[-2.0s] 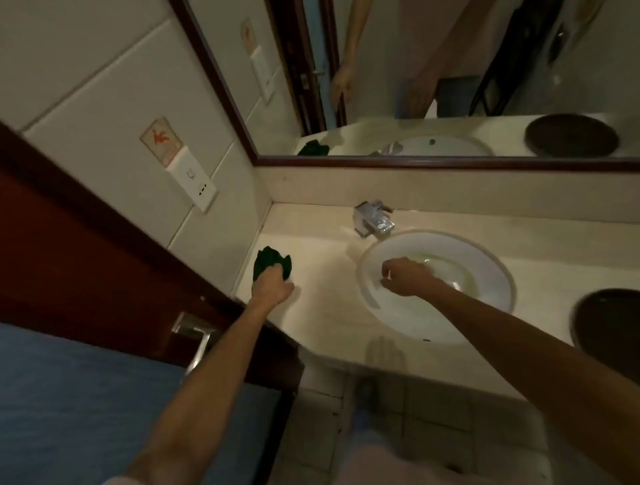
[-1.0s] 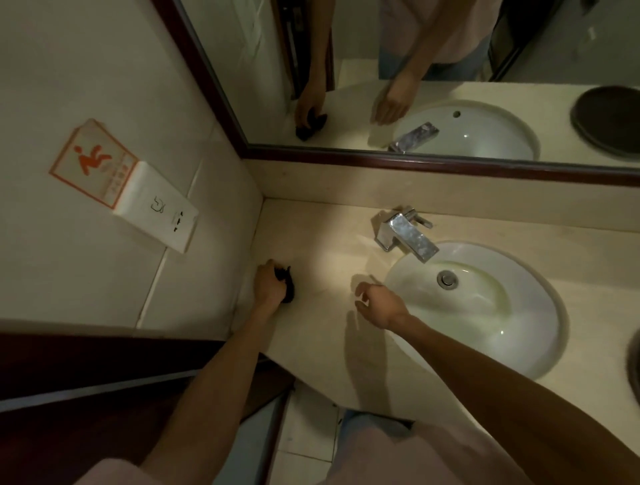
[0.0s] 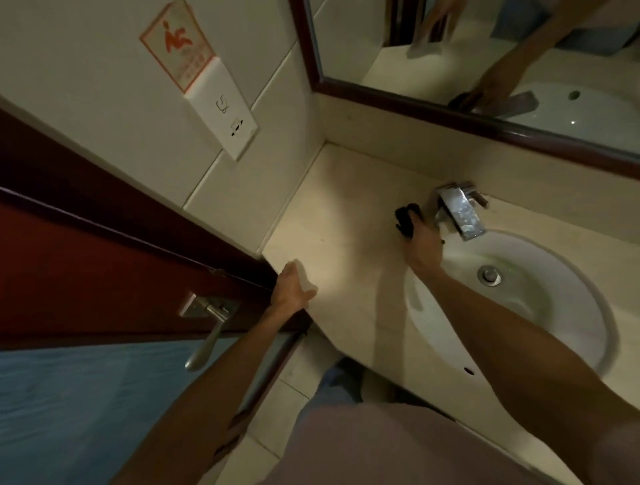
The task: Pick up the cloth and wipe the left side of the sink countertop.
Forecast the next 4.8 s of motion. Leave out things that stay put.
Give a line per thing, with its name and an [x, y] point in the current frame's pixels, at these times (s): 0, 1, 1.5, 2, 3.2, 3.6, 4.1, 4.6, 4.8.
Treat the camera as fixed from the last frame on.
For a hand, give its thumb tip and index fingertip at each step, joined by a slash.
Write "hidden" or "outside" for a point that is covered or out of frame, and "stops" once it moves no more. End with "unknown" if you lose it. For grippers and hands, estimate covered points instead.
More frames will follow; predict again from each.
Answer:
dark green cloth: [409, 219] [412, 183] [430, 179] [413, 196] [368, 197] [325, 282] [424, 222] [360, 350] [360, 312]
left hand: [318, 292]/[293, 268] [308, 297]/[289, 249] [319, 292]/[305, 243] [317, 288]/[305, 244] [312, 296]/[280, 259] [313, 298]/[286, 259] [330, 321]/[314, 278] [316, 326]/[315, 288] [321, 331]/[315, 295]
right hand: [410, 235]/[410, 213] [402, 192]/[406, 179] [416, 184]/[423, 179] [401, 185]/[408, 178] [376, 215]/[369, 196] [336, 298]/[322, 284] [422, 230]/[418, 215] [368, 372]/[351, 370] [382, 316]/[364, 307]

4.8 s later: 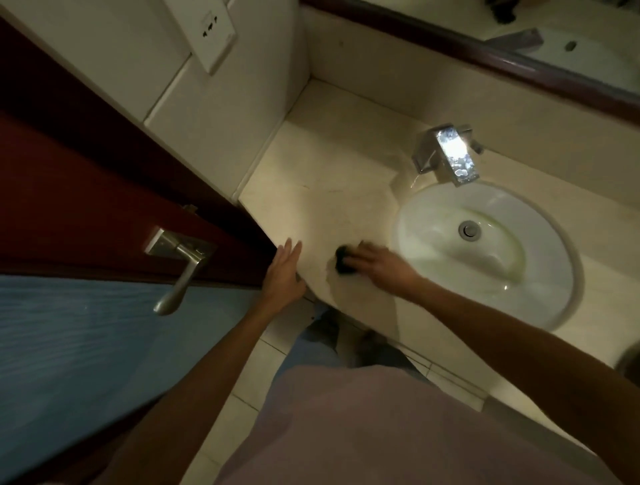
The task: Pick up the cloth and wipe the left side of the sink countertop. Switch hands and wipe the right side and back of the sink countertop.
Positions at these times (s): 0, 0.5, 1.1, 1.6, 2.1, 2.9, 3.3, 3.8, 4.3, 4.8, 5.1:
dark green cloth: [346, 260] [346, 216] [390, 182] [268, 192] [337, 277] [372, 296] [365, 296] [501, 367] [495, 361] [497, 353] [585, 343]
left hand: [304, 281]/[297, 244] [287, 283]/[289, 253] [284, 276]/[287, 247] [277, 279]/[284, 247] [300, 271]/[304, 246] [370, 301]/[378, 278] [368, 307]/[367, 279] [500, 390]/[504, 355] [430, 339]/[443, 311] [426, 355]/[447, 331] [444, 345]/[446, 333]
right hand: [368, 266]/[350, 256] [353, 228]/[342, 215] [394, 198]/[390, 180] [274, 200]/[264, 194] [355, 285]/[329, 281] [462, 376]/[466, 358] [481, 413]/[489, 387] [514, 447]/[526, 421] [463, 360]/[489, 348] [493, 390]/[490, 356] [585, 381]/[578, 350]

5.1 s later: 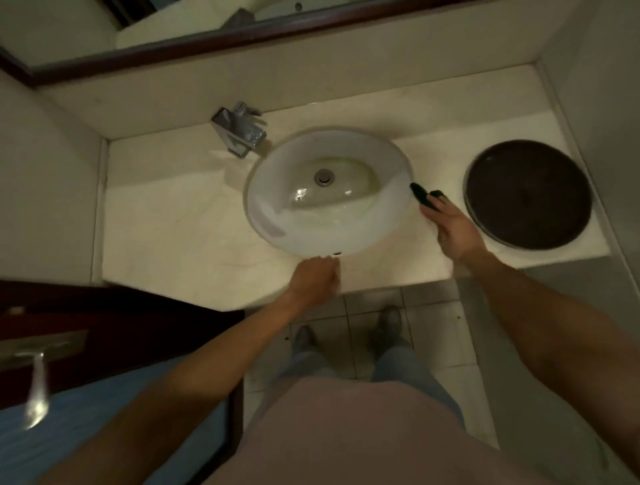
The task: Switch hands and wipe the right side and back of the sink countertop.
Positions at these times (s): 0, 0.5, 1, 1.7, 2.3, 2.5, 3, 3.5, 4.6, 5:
dark green cloth: [427, 197] [416, 224] [461, 151] [389, 130] [539, 74] [495, 74] [392, 104] [483, 84] [440, 90] [375, 92]
left hand: [333, 272]/[334, 262] [387, 246]/[388, 227] [398, 231]/[402, 195] [398, 245]/[412, 195] [413, 233]/[426, 177] [412, 235]/[425, 178] [410, 235]/[422, 179] [406, 238]/[374, 198] [325, 212]/[294, 184] [283, 205]/[243, 190]
right hand: [447, 224]/[427, 206] [438, 261]/[422, 234] [441, 177]/[459, 156] [397, 158]/[384, 125] [533, 88]/[542, 67] [489, 94]/[499, 67] [407, 121]/[388, 94] [474, 100]/[478, 78] [445, 101]/[447, 86] [386, 104]/[381, 98]

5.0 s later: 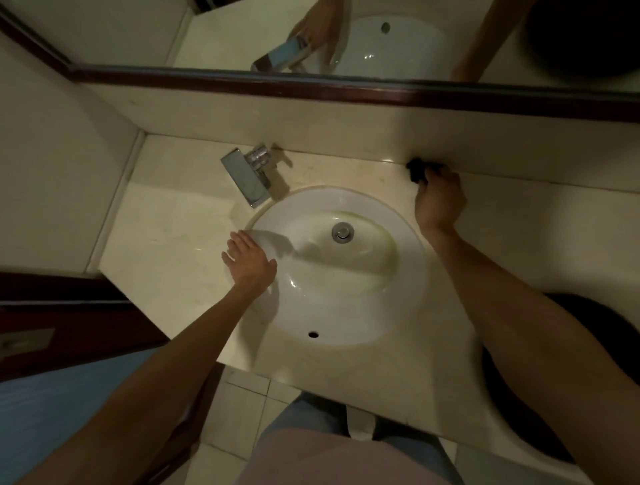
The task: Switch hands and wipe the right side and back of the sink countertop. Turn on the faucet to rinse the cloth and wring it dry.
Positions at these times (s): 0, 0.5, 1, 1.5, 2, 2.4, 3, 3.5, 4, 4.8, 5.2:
dark green cloth: [423, 171] [319, 162] [373, 171] [290, 171] [396, 210] [433, 263] [362, 331] [295, 302] [290, 269] [284, 229] [267, 222]
chrome faucet handle: [266, 157] [266, 157] [266, 157] [266, 157] [266, 157] [266, 157] [266, 157] [266, 157] [266, 157] [279, 151] [271, 152]
left hand: [275, 262]/[239, 234] [269, 262]/[239, 233] [262, 258]/[238, 236] [251, 268]/[237, 234] [270, 290]/[269, 257] [310, 337]/[297, 334] [330, 350]/[335, 311] [283, 303]/[280, 299] [242, 223]/[255, 211] [273, 153]/[272, 155] [243, 222]/[243, 227]
right hand: [430, 189]/[429, 179] [329, 174]/[326, 165] [383, 187]/[384, 166] [299, 175]/[293, 165] [406, 227]/[394, 204] [442, 291]/[439, 276] [377, 337]/[368, 323] [304, 296]/[306, 288] [268, 255]/[278, 259] [275, 238]/[280, 233] [268, 208]/[275, 224]

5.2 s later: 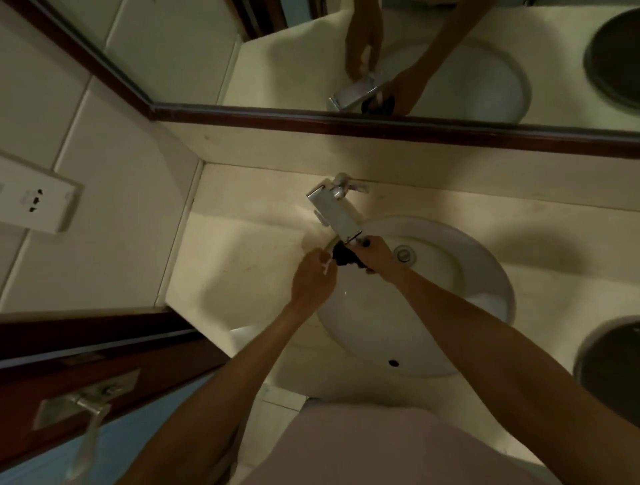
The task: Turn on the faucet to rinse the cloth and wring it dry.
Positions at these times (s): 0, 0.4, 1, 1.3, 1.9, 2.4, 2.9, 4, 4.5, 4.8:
dark green cloth: [347, 254] [360, 245] [365, 258] [354, 254] [352, 259] [349, 257] [343, 260] [365, 262] [359, 262] [367, 255]
left hand: [331, 258]/[329, 261] [353, 237]/[352, 236] [360, 239]/[362, 255] [354, 238]/[356, 246] [333, 247]/[330, 246] [339, 239]/[345, 250] [338, 240]/[342, 253] [359, 249]/[363, 260] [347, 244]/[346, 251] [355, 257]/[360, 261]
right hand: [348, 240]/[354, 256] [375, 231]/[375, 242] [370, 235]/[364, 254] [368, 233]/[357, 249] [362, 240]/[360, 248] [353, 237]/[349, 247] [353, 245]/[343, 256] [373, 237]/[365, 251] [364, 253]/[356, 257] [366, 235]/[352, 242]

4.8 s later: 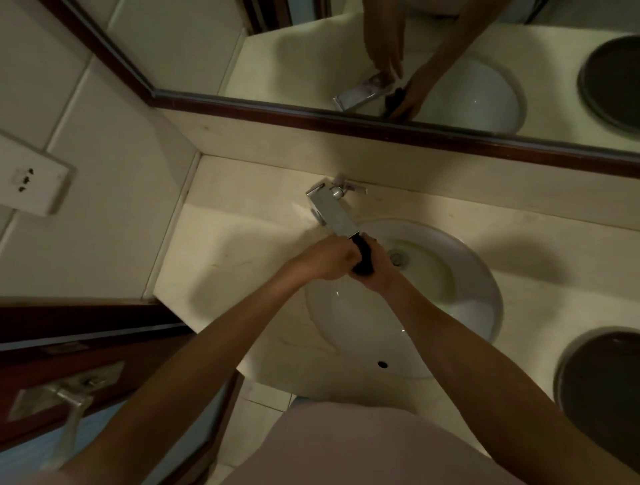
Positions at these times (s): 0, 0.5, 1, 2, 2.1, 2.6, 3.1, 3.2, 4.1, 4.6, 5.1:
dark green cloth: [362, 255] [354, 254] [396, 278] [397, 285] [395, 289] [406, 280] [406, 267] [407, 265] [418, 277] [414, 266] [407, 273]
left hand: [352, 256]/[356, 261] [360, 212]/[361, 208] [371, 297]/[387, 240] [388, 289]/[380, 293] [388, 292]/[384, 276] [367, 282]/[401, 251] [391, 273]/[387, 273] [395, 284]/[390, 278] [388, 284]/[413, 258] [401, 269]/[396, 268] [387, 298]/[392, 287]
right hand: [363, 235]/[347, 242] [369, 231]/[350, 239] [399, 272]/[389, 274] [400, 275]/[387, 282] [391, 266]/[373, 281] [395, 313]/[403, 298] [412, 273]/[411, 271] [407, 267]/[413, 248] [406, 307]/[424, 295] [413, 277]/[413, 281] [413, 267]/[415, 254]

